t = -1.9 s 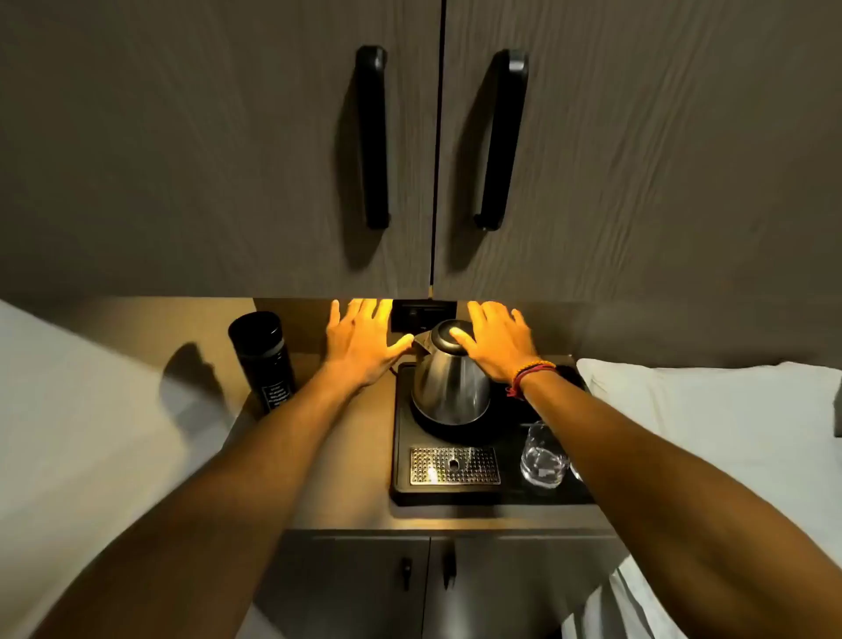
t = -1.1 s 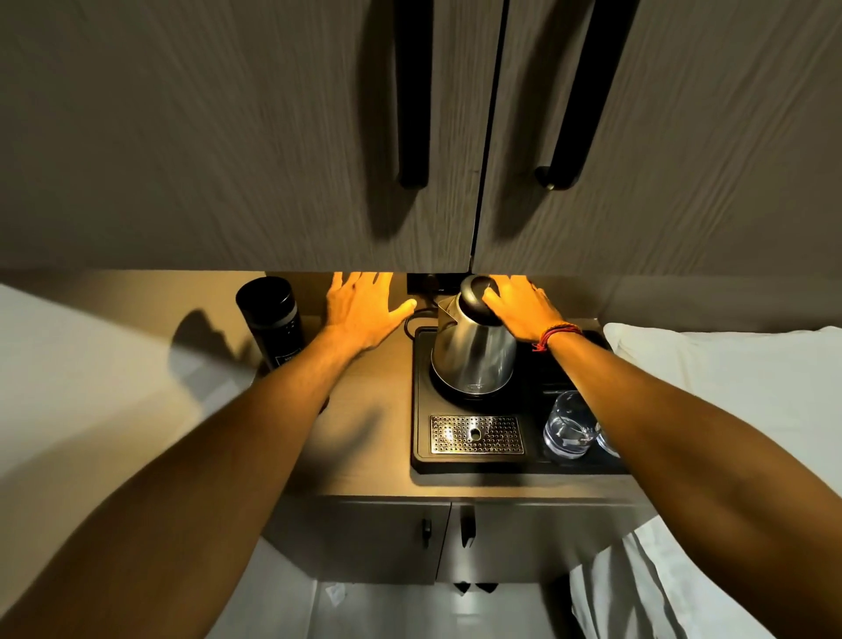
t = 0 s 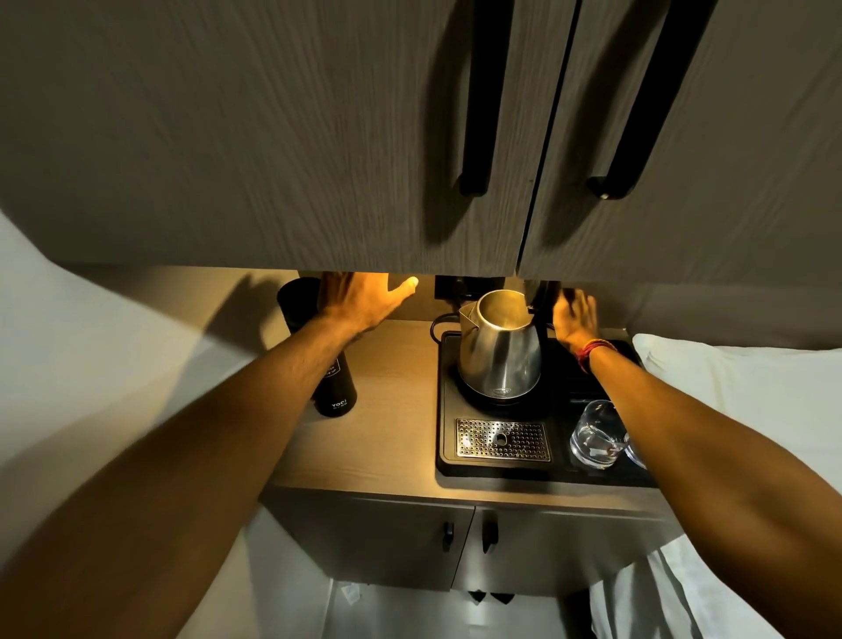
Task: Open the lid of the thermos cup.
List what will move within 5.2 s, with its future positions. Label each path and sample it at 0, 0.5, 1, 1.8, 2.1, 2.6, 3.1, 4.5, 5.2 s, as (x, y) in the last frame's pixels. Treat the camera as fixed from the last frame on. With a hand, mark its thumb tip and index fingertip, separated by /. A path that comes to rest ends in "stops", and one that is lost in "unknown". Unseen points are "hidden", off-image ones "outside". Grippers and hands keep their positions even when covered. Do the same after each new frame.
steel electric kettle: (500, 347) (447, 333) (424, 343) (385, 361) stops
left hand: (412, 280)/(377, 295) (370, 271)/(350, 260) unknown
right hand: (557, 301)/(564, 295) (513, 302)/(512, 312) unknown

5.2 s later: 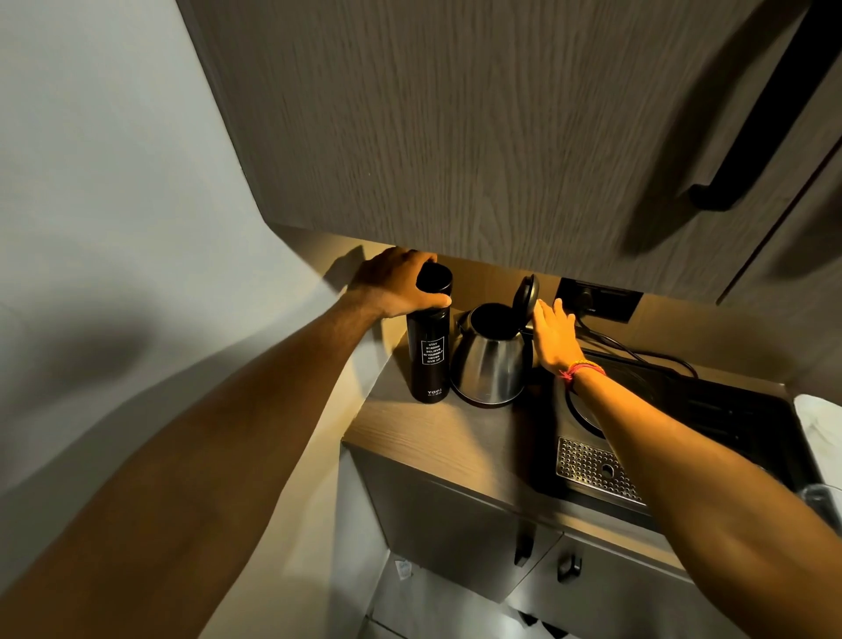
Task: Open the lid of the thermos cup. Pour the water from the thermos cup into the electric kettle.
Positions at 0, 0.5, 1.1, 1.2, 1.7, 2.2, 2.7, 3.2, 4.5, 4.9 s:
black thermos cup: (430, 347) (430, 347) (430, 347) (430, 347) (431, 345) (433, 344) (432, 324) (438, 349) (429, 356) (427, 358)
round black thermos lid: (433, 278) (393, 284) (404, 401) (411, 410) stops
left hand: (449, 297)/(427, 262) (417, 301)/(375, 266) (412, 420)/(397, 390) (415, 432)/(403, 399) (453, 351)/(409, 320) (455, 336)/(422, 313) (456, 313)/(423, 287) (465, 334)/(439, 309) (460, 354)/(438, 321) (458, 359)/(438, 326)

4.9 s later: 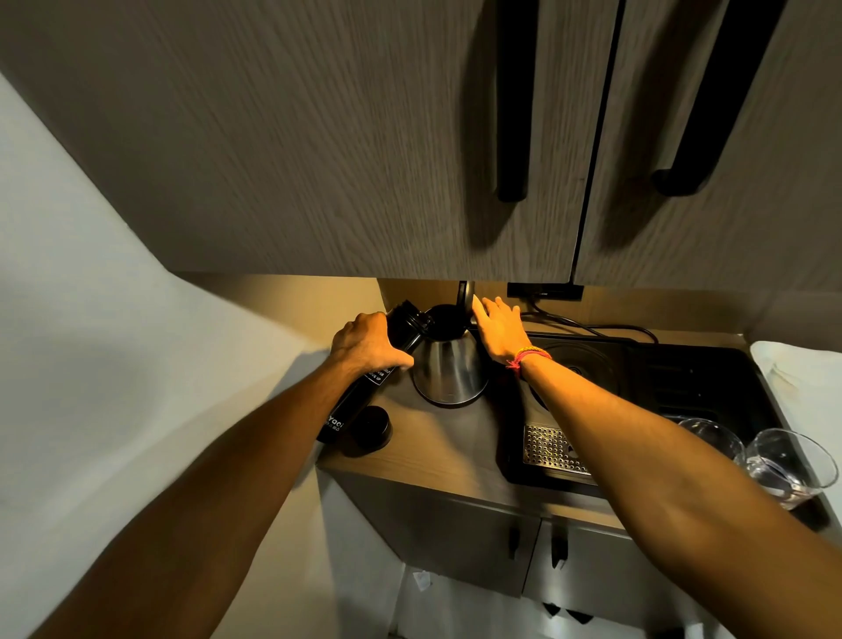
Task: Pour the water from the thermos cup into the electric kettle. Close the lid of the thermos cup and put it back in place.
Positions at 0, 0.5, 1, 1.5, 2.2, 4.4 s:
black thermos cup: (372, 372) (369, 374) (375, 364) (373, 359) (379, 352) (367, 357)
round black thermos lid: (370, 427) (370, 427) (370, 427) (370, 427) (370, 427) (397, 413)
left hand: (407, 367)/(385, 337) (406, 368)/(385, 340) (406, 364)/(389, 337) (403, 363)/(388, 333) (416, 347)/(392, 321) (405, 432)/(389, 393)
right hand: (480, 329)/(474, 297) (481, 329)/(475, 297) (482, 328)/(474, 297) (481, 326)/(474, 297) (484, 329)/(478, 297) (483, 323)/(486, 333)

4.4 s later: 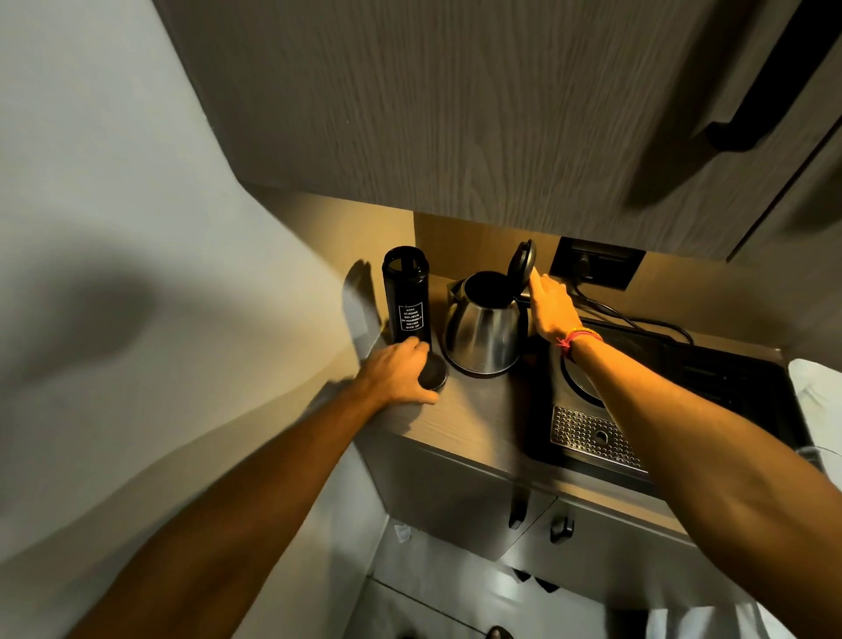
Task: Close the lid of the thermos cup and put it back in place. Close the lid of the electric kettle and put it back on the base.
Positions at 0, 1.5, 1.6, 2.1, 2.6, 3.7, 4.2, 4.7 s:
round black thermos lid: (429, 373) (410, 244) (413, 243) (413, 245) (403, 248) stops
left hand: (437, 394)/(422, 352) (430, 258)/(413, 226) (419, 265)/(421, 226) (429, 262)/(422, 235) (480, 265)/(477, 237) (492, 315)/(477, 269) (504, 334)/(462, 271) (517, 329)/(476, 267)
right hand: (541, 295)/(538, 306) (532, 304)/(532, 273) (531, 304)/(531, 273) (532, 302)/(533, 274) (530, 297)/(532, 263) (495, 285)/(520, 261) (504, 302)/(523, 289) (525, 298)/(542, 289)

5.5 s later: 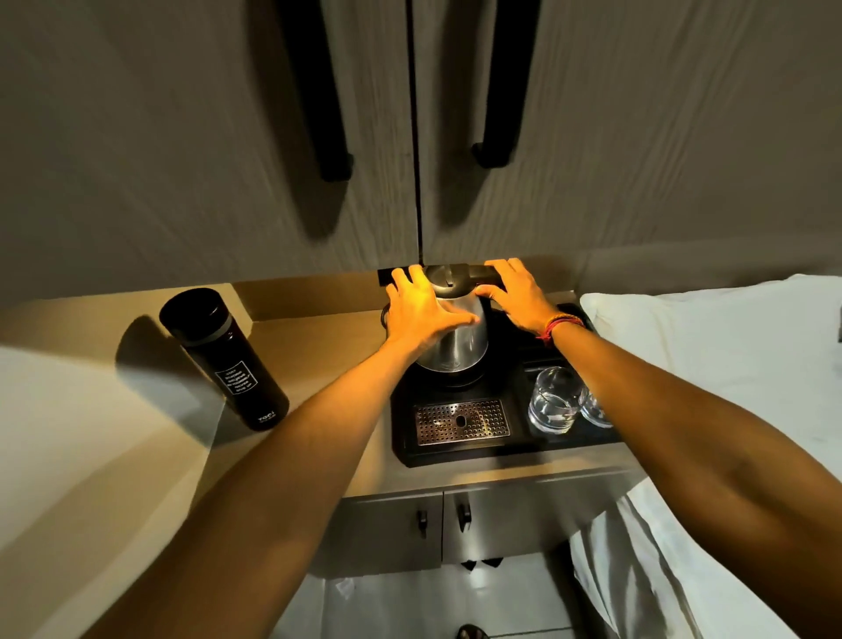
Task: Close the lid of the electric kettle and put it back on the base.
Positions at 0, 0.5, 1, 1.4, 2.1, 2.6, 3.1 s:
left hand: (480, 317)/(422, 275) (485, 324)/(431, 277) (486, 330)/(426, 287) (482, 334)/(431, 289) (481, 333)/(421, 272) (468, 329)/(435, 274) (467, 342)/(437, 284)
right hand: (479, 288)/(485, 274) (487, 292)/(493, 281) (487, 296)/(487, 282) (486, 299)/(490, 285) (499, 296)/(507, 261) (494, 313)/(513, 275) (478, 333)/(506, 276)

